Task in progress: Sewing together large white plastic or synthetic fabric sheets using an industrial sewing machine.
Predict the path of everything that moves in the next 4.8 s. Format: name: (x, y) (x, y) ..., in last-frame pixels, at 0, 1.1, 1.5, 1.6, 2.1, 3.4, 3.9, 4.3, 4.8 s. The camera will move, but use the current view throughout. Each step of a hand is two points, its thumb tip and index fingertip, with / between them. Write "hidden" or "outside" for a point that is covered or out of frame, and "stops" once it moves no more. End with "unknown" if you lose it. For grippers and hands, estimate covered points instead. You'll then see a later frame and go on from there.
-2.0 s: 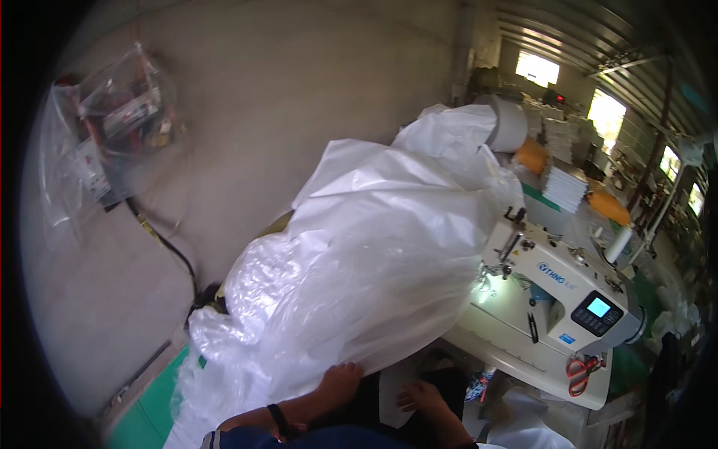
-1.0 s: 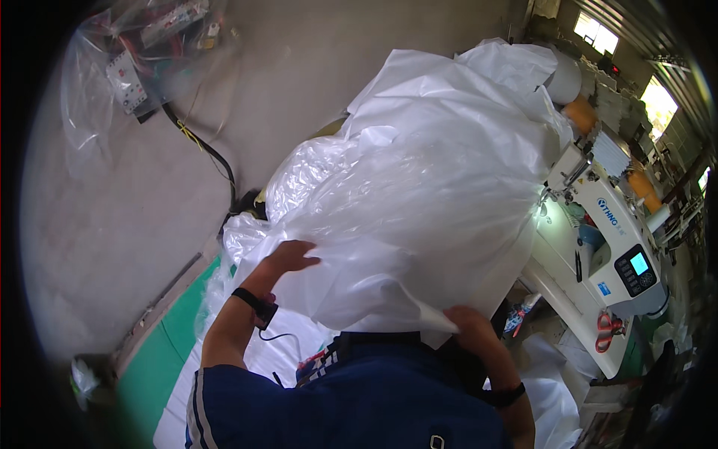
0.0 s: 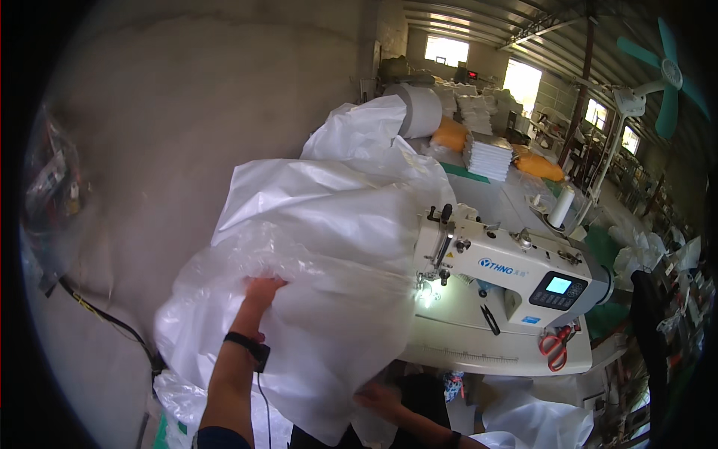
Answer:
large translucent white plastic sheet: (303, 309) (291, 312) (299, 329) (302, 328) (301, 326) (306, 324) (311, 310) (308, 301) (318, 300)
left hand: (283, 288)/(280, 281) (340, 380)/(332, 370) (379, 403)/(377, 401) (370, 355)/(370, 348) (368, 296)/(369, 287) (316, 327)/(311, 308) (327, 289)/(323, 273) (332, 274)/(328, 258) (349, 344)/(343, 337)
right hand: (357, 399)/(361, 389) (371, 423)/(365, 422) (382, 389)/(377, 386) (384, 393)/(378, 391) (379, 398)/(372, 399) (383, 380)/(378, 382) (390, 379)/(407, 352) (394, 349)/(405, 327) (416, 358)/(424, 344)

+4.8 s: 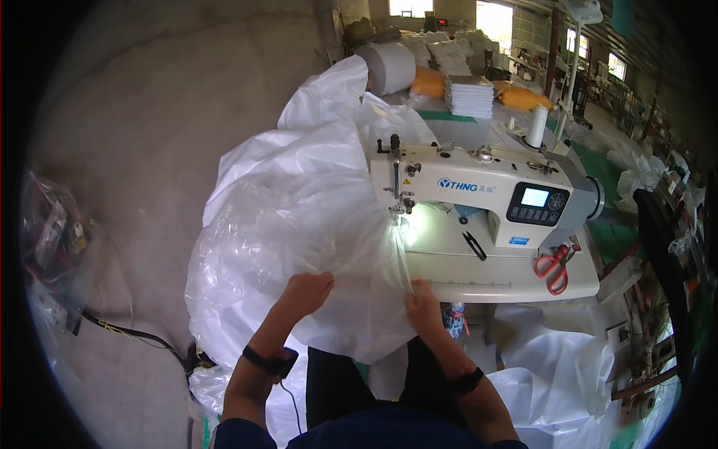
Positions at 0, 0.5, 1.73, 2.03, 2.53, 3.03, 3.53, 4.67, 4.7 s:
large translucent white plastic sheet: (303, 253) (306, 256) (304, 249) (304, 255) (303, 254) (301, 250) (300, 263) (312, 264) (312, 263)
left hand: (339, 290)/(333, 284) (316, 284)/(303, 258) (373, 269)/(361, 281) (294, 246)/(279, 235) (302, 258)/(292, 241) (293, 235)/(286, 222) (373, 338)/(367, 331) (410, 371)/(408, 354) (409, 362)/(406, 345)
right hand: (408, 295)/(415, 280) (436, 328)/(436, 330) (395, 244)/(391, 249) (399, 367)/(392, 367) (403, 329)/(416, 316) (385, 361)/(381, 361) (397, 347)/(391, 346) (408, 355)/(400, 346) (408, 355)/(400, 346)

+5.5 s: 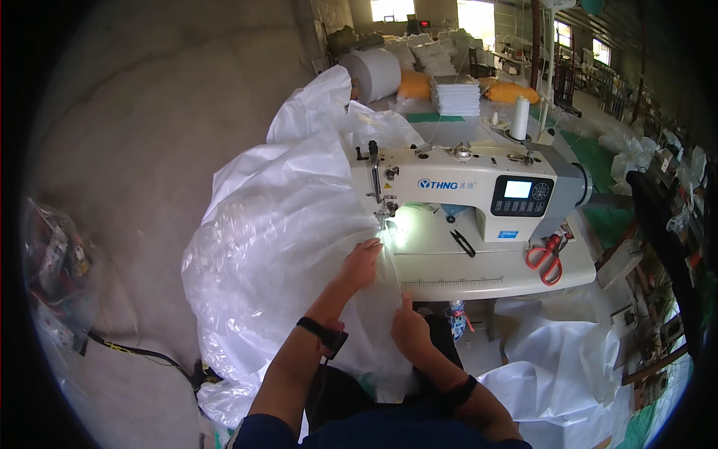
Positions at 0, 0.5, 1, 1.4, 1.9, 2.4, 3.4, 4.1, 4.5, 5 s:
large translucent white plastic sheet: (289, 269) (294, 270) (291, 264) (284, 260) (279, 242) (281, 249) (287, 246) (275, 243) (276, 235) (283, 240)
left hand: (378, 258)/(384, 248) (383, 298)/(388, 292) (290, 323)/(290, 311) (229, 304)/(245, 309) (245, 284)/(244, 274) (220, 283)/(220, 289) (385, 298)/(386, 283) (298, 279)/(299, 269) (303, 253)/(304, 249) (370, 250)/(377, 238)
right hand: (397, 315)/(406, 297) (406, 321)/(407, 298) (389, 325)/(393, 301) (387, 298)/(391, 277) (383, 259)/(388, 246) (395, 266)/(396, 266) (393, 267)/(392, 270) (388, 276)/(390, 271) (388, 254)/(391, 251) (401, 255)/(393, 247)

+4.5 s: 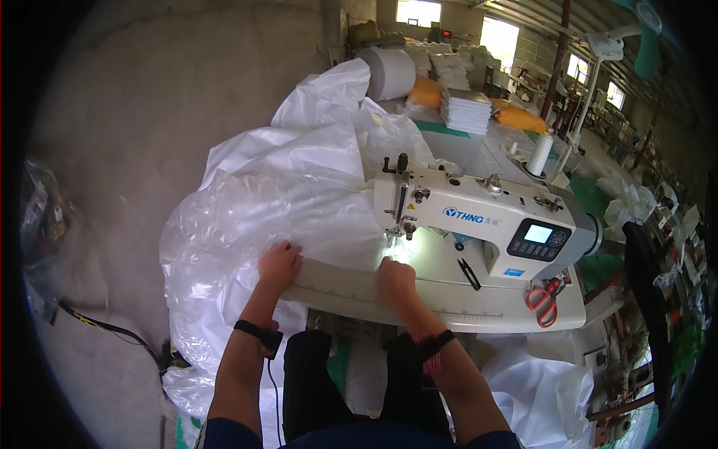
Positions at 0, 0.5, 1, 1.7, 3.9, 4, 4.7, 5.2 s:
large translucent white plastic sheet: (269, 233) (277, 243) (273, 244) (272, 241) (271, 240) (270, 241) (279, 272) (276, 290)
left hand: (295, 257)/(297, 252) (373, 268)/(382, 257) (377, 257)/(372, 254) (371, 254)/(364, 249) (328, 271)/(328, 266) (321, 274)/(321, 270) (341, 240)/(342, 230) (242, 254)/(225, 242)
right hand: (385, 272)/(388, 268) (401, 275)/(393, 265) (385, 264)/(386, 262) (389, 259)/(389, 260) (406, 277)/(402, 266) (402, 287)/(397, 277) (334, 361)/(333, 345) (349, 387)/(347, 389)

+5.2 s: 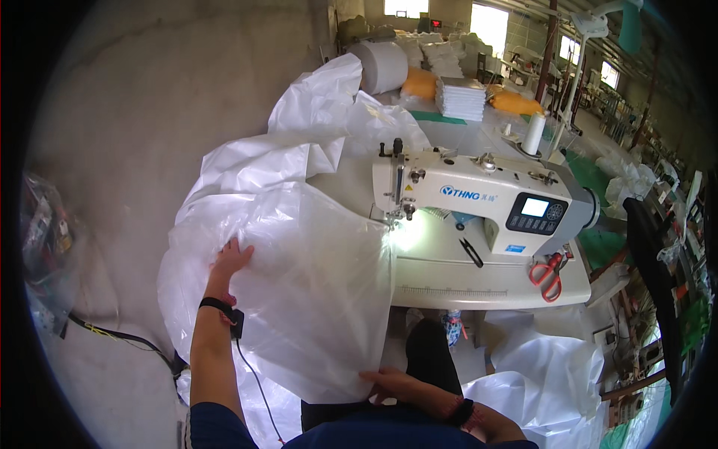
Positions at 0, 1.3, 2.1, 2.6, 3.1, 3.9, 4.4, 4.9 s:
large translucent white plastic sheet: (286, 281) (280, 285) (285, 271) (284, 272) (295, 276) (290, 279) (292, 272) (295, 268)
left hand: (251, 248)/(233, 238) (380, 274)/(388, 266) (345, 354)/(338, 342) (334, 354)/(331, 348) (280, 254)/(268, 237) (340, 309)/(337, 307) (365, 318)/(362, 323) (358, 303)/(353, 293)
right hand: (362, 372)/(360, 375) (391, 323)/(397, 298) (388, 261)/(393, 254) (378, 304)/(381, 298) (370, 400)/(366, 398) (383, 372)/(389, 372) (391, 308)/(397, 300) (391, 308)/(393, 305)

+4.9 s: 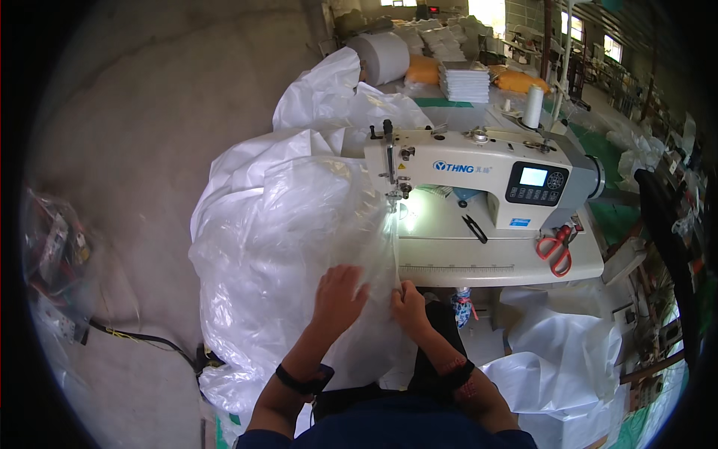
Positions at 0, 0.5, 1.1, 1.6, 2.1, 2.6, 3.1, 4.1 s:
large translucent white plastic sheet: (297, 256) (292, 256) (289, 255) (295, 249) (303, 240) (297, 261) stops
left hand: (359, 286)/(353, 276) (391, 276)/(394, 281) (370, 268)/(387, 260) (298, 254)/(291, 238) (304, 226)/(296, 213) (317, 248)/(312, 240) (330, 290)/(335, 299) (382, 311)/(377, 310)
right hand: (395, 289)/(397, 287) (397, 284)/(399, 283) (397, 282)/(401, 264) (393, 250)/(396, 243) (380, 294)/(383, 286) (396, 385)/(402, 387) (392, 326)/(389, 325) (400, 314)/(398, 310)

